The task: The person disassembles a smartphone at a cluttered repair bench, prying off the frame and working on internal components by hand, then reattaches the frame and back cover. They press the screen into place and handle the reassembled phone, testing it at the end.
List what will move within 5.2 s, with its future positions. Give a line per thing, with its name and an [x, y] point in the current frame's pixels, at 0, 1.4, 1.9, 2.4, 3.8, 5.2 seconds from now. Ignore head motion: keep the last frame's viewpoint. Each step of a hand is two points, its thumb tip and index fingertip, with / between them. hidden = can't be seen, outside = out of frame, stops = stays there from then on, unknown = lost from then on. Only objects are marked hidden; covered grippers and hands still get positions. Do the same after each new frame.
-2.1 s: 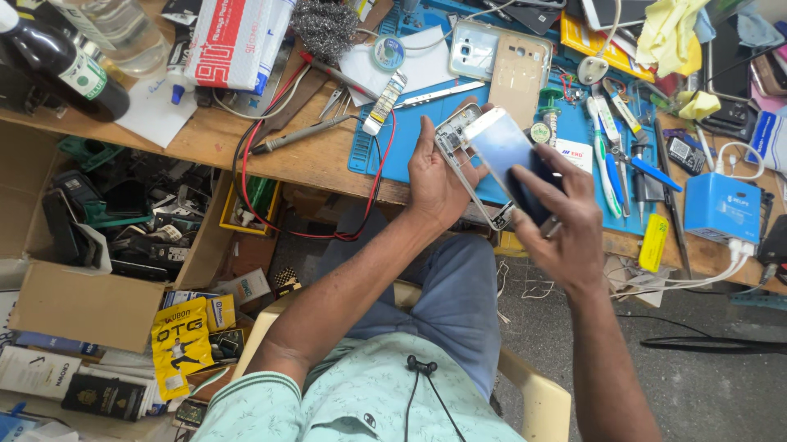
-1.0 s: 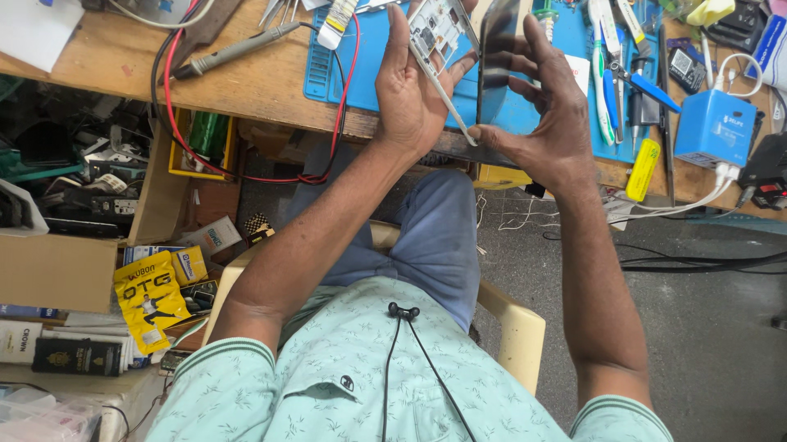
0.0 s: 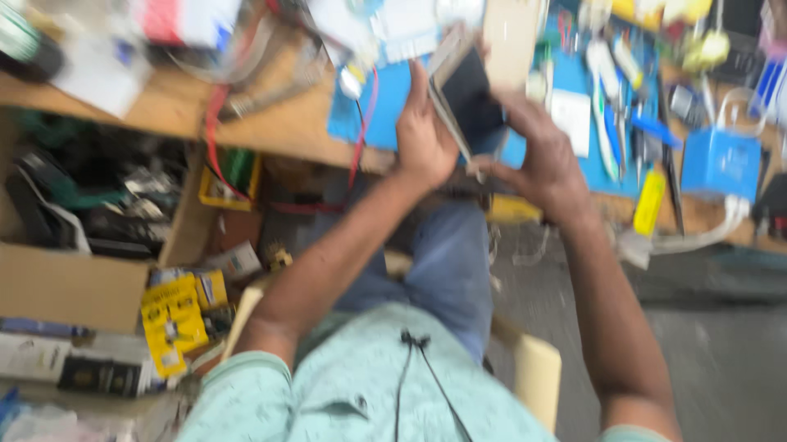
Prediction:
smartphone body with dark screen: [470, 98] [407, 285] [389, 285] [388, 283] [372, 252] [405, 254]
silver phone frame: [445, 104] [413, 256] [389, 250] [390, 270] [374, 237] [405, 254]
left hand: [409, 62]/[462, 35] [405, 259]/[411, 252] [380, 268]/[381, 256] [385, 270]/[385, 263] [354, 244]/[353, 234] [400, 251]/[400, 224]
right hand: [470, 171]/[492, 84] [431, 264]/[431, 254] [402, 282]/[404, 272] [398, 291]/[402, 281] [386, 260]/[391, 246] [423, 246]/[441, 214]

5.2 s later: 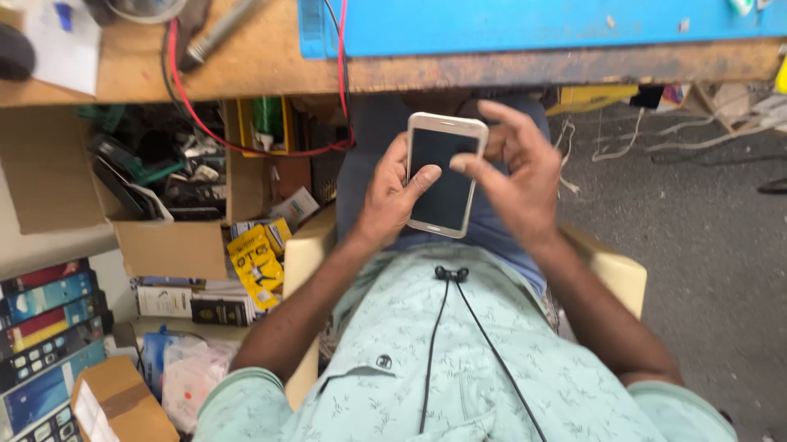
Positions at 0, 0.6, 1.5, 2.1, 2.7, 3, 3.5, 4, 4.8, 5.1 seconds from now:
smartphone body with dark screen: [443, 176] [429, 164] [430, 177] [428, 187] [429, 190] [430, 187] [430, 191] [436, 178] [446, 176] [446, 177]
silver phone frame: [443, 176] [429, 164] [449, 178] [449, 189] [452, 192] [452, 189] [453, 193] [436, 178] [446, 176] [446, 177]
left hand: [436, 173]/[433, 142] [421, 160]/[415, 129] [430, 165]/[429, 135] [431, 176]/[429, 143] [433, 179]/[433, 147] [432, 176]/[431, 145] [434, 181]/[433, 146] [434, 171]/[426, 140] [431, 185]/[425, 158] [432, 185]/[429, 159]
right hand: [460, 163]/[477, 121] [449, 177]/[463, 143] [466, 161]/[461, 153] [457, 176]/[454, 172] [459, 178]/[457, 174] [460, 177]/[455, 171] [460, 181]/[458, 176] [461, 176]/[458, 160] [459, 184]/[458, 164] [459, 184]/[461, 163]

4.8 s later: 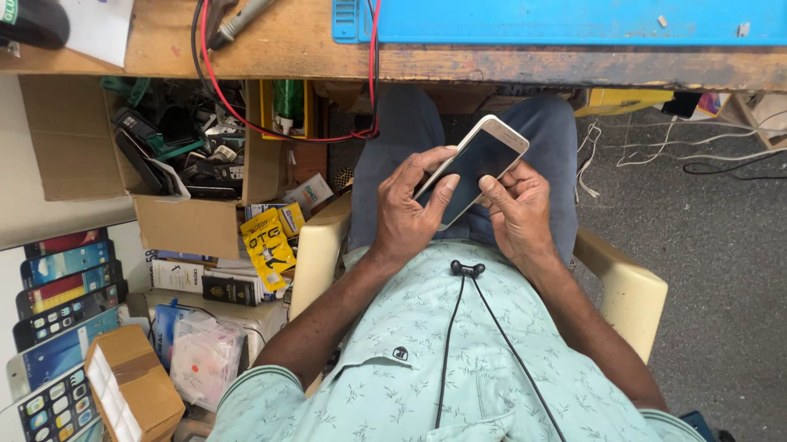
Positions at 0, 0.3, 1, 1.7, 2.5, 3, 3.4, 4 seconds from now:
smartphone body with dark screen: [472, 171] [473, 171] [454, 249] [460, 251] [467, 188] [458, 124] [482, 13] outside
silver phone frame: [472, 171] [473, 171] [451, 237] [461, 238] [467, 188] [459, 121] outside outside
left hand: [457, 178]/[453, 150] [458, 179]/[457, 152] [445, 252]/[465, 221] [446, 254]/[459, 227] [444, 191]/[448, 174] [428, 132]/[443, 76] outside outside
right hand: [485, 180]/[484, 159] [485, 180]/[488, 158] [482, 245]/[482, 230] [488, 249]/[492, 224] [487, 197]/[485, 171] [487, 171]/[494, 139] outside outside

